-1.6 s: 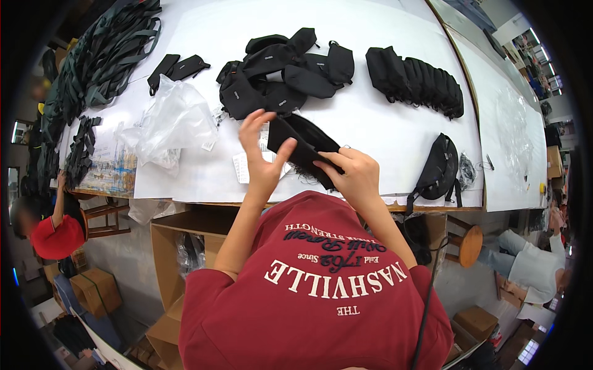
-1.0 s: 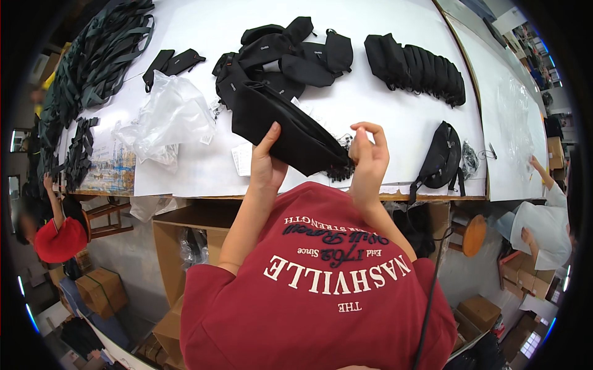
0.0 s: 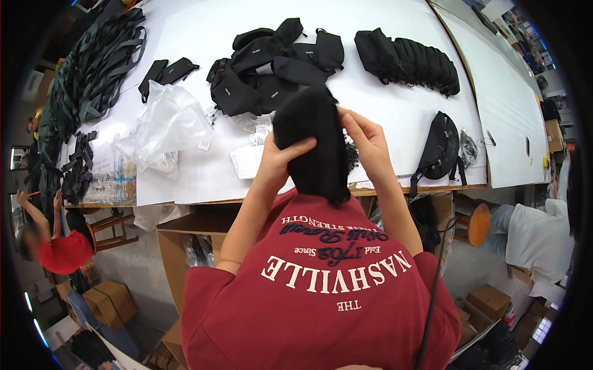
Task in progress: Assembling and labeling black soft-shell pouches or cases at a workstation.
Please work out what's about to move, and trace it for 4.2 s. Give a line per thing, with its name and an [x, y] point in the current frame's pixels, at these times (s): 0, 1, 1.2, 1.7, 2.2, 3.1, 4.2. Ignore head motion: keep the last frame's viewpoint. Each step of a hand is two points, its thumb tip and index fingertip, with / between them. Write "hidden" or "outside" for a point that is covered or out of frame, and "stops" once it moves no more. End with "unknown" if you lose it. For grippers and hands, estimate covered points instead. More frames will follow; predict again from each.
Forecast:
black zippered pouch: [312, 143] [316, 158] [315, 161] [281, 120] [286, 127] [328, 114] [326, 168]
left hand: [309, 140]/[306, 118] [308, 130]/[322, 116] [319, 103]/[330, 102] [271, 65]/[281, 63] [282, 69]/[291, 68] [278, 100]/[292, 101] [290, 171]/[304, 156]
right hand: [338, 124]/[326, 111] [341, 116]/[348, 113] [338, 115]/[343, 111] [313, 162]/[318, 158] [307, 160]/[311, 154] [356, 126]/[359, 113] [365, 176]/[358, 159]

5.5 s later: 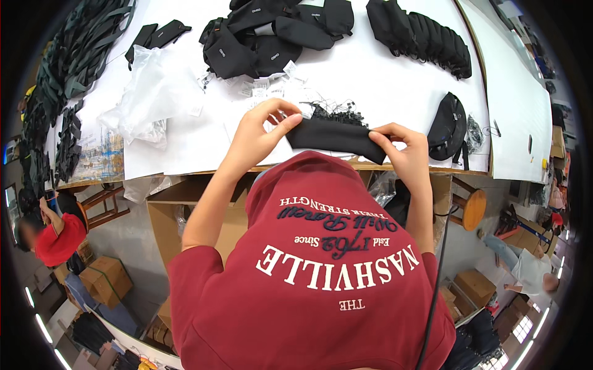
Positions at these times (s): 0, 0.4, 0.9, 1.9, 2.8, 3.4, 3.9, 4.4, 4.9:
black zippered pouch: [335, 139] [313, 110] [318, 115] [329, 133] [383, 73] [381, 80] stops
black and white paper hang tag: hidden hidden hidden hidden [250, 128] [250, 128] [250, 128] [249, 128] [282, 124]
thin black tag string: hidden hidden hidden hidden hidden hidden [380, 137] [372, 133] [345, 117]
left hand: [298, 124]/[294, 118] [301, 101]/[287, 80] [296, 104]/[290, 97] [299, 131]/[300, 125] [255, 125]/[231, 113] [246, 130]/[227, 116] [243, 130]/[225, 121] [243, 131]/[231, 123] [291, 126]/[281, 106]
right hand: [373, 136]/[374, 135] [348, 121]/[349, 119] [343, 141]/[338, 128] [372, 142]/[368, 129] [373, 92]/[394, 88] [386, 109]/[396, 98] [390, 141]/[394, 142] [373, 134]/[378, 130] [350, 117]/[352, 114]

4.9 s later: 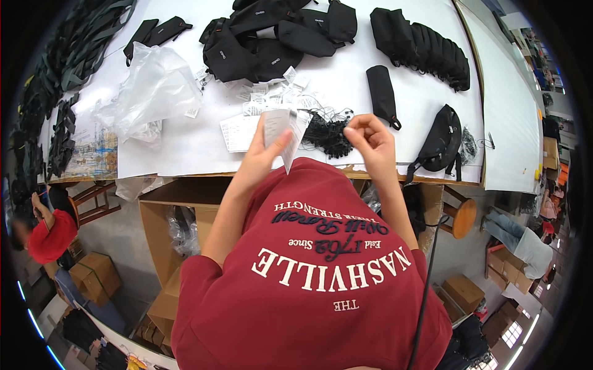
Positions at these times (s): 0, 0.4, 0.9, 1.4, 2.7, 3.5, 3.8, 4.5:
black and white paper hang tag: [282, 135] [289, 143] [290, 155] [301, 171] [331, 163] [328, 163] hidden hidden
thin black tag string: [344, 129] [314, 137] [313, 146] [302, 144] [321, 136] [335, 147] [334, 153] [331, 153]
left hand: [290, 137]/[281, 114] [304, 151]/[298, 131] [296, 156]/[294, 150] [296, 140]/[294, 142] [311, 138]/[315, 126] [316, 145]/[315, 140] [325, 156]/[323, 155] [326, 158]/[323, 158]
right hand: [349, 130]/[351, 127] [318, 142]/[324, 136] [314, 151]/[319, 145] [306, 154]/[308, 153] [330, 141]/[330, 139] [353, 147]/[352, 143] [345, 153]/[343, 147] [337, 155]/[338, 152]

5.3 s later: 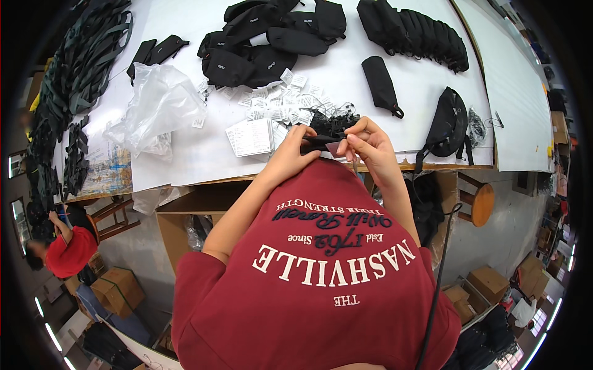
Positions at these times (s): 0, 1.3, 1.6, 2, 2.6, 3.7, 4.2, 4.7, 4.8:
black zippered pouch: [318, 144] [322, 141] [333, 132] [307, 105] [322, 124] [329, 154] [338, 145] [333, 143] [334, 143]
black and white paper hang tag: [335, 150] [343, 139] [333, 156] [318, 138] [356, 137] [374, 110] [340, 108] hidden hidden
left hand: [318, 154]/[312, 136] [313, 143]/[310, 137] [319, 145]/[315, 139] [296, 119]/[292, 115] [311, 134]/[310, 128] [316, 167]/[317, 158] [318, 151]/[320, 142] [310, 107]/[309, 102] [287, 96]/[283, 93]
right hand: [351, 136]/[349, 134] [358, 141]/[358, 138] [345, 145]/[359, 115] [326, 161]/[333, 149] [352, 131]/[342, 126] [380, 106]/[367, 113] [343, 115]/[354, 126] [338, 151]/[352, 148] [340, 154]/[354, 149]

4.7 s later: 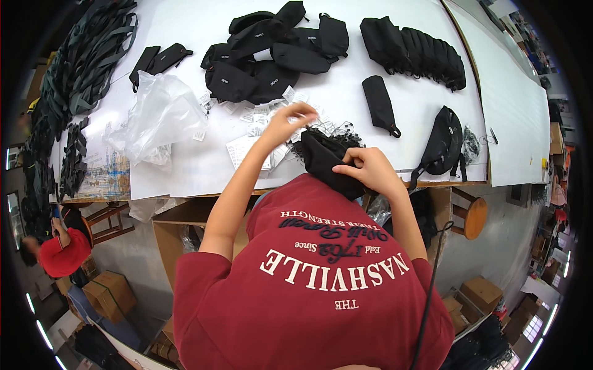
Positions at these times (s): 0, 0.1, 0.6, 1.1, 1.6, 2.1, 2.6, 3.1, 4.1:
black zippered pouch: [332, 163] [332, 163] [329, 145] [324, 130] [294, 115] [297, 110] [330, 137] [325, 138] [290, 104]
left hand: [310, 126]/[308, 120] [287, 113]/[283, 110] [322, 135]/[327, 124] [288, 122]/[293, 106] [299, 123]/[303, 115] [302, 108]/[299, 98] [335, 142]/[333, 122] [333, 138]/[330, 121] [277, 47]/[287, 53]
right hand: [336, 170]/[350, 167] [338, 173]/[351, 168] [339, 158]/[350, 153] [343, 146]/[353, 142] [313, 142]/[327, 139] [356, 123]/[341, 131] [368, 100]/[385, 72] [364, 103]/[366, 103] [311, 144]/[313, 138]

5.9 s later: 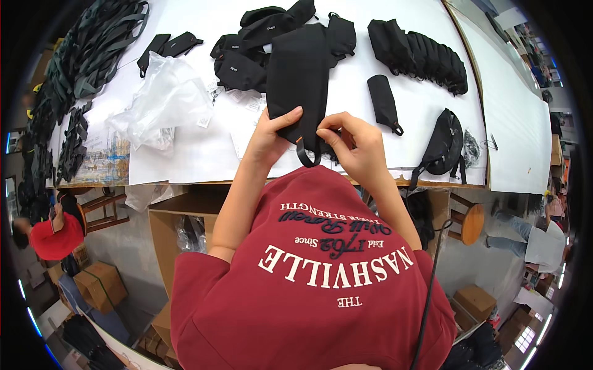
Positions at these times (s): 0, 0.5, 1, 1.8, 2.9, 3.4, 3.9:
black zippered pouch: [298, 86] [309, 98] [313, 97] [310, 99] [289, 79] [286, 79] [280, 78]
left hand: [302, 114]/[304, 99] [309, 128]/[313, 107] [312, 128]/[318, 110] [311, 120]/[308, 104] [279, 96]/[298, 95] [286, 98]/[296, 89] [275, 98]/[290, 87]
right hand: [322, 134]/[327, 130] [325, 127]/[331, 123] [339, 120]/[344, 115] [339, 132]/[340, 127] [314, 163]/[326, 164] [314, 157]/[318, 120] [324, 154]/[333, 151]

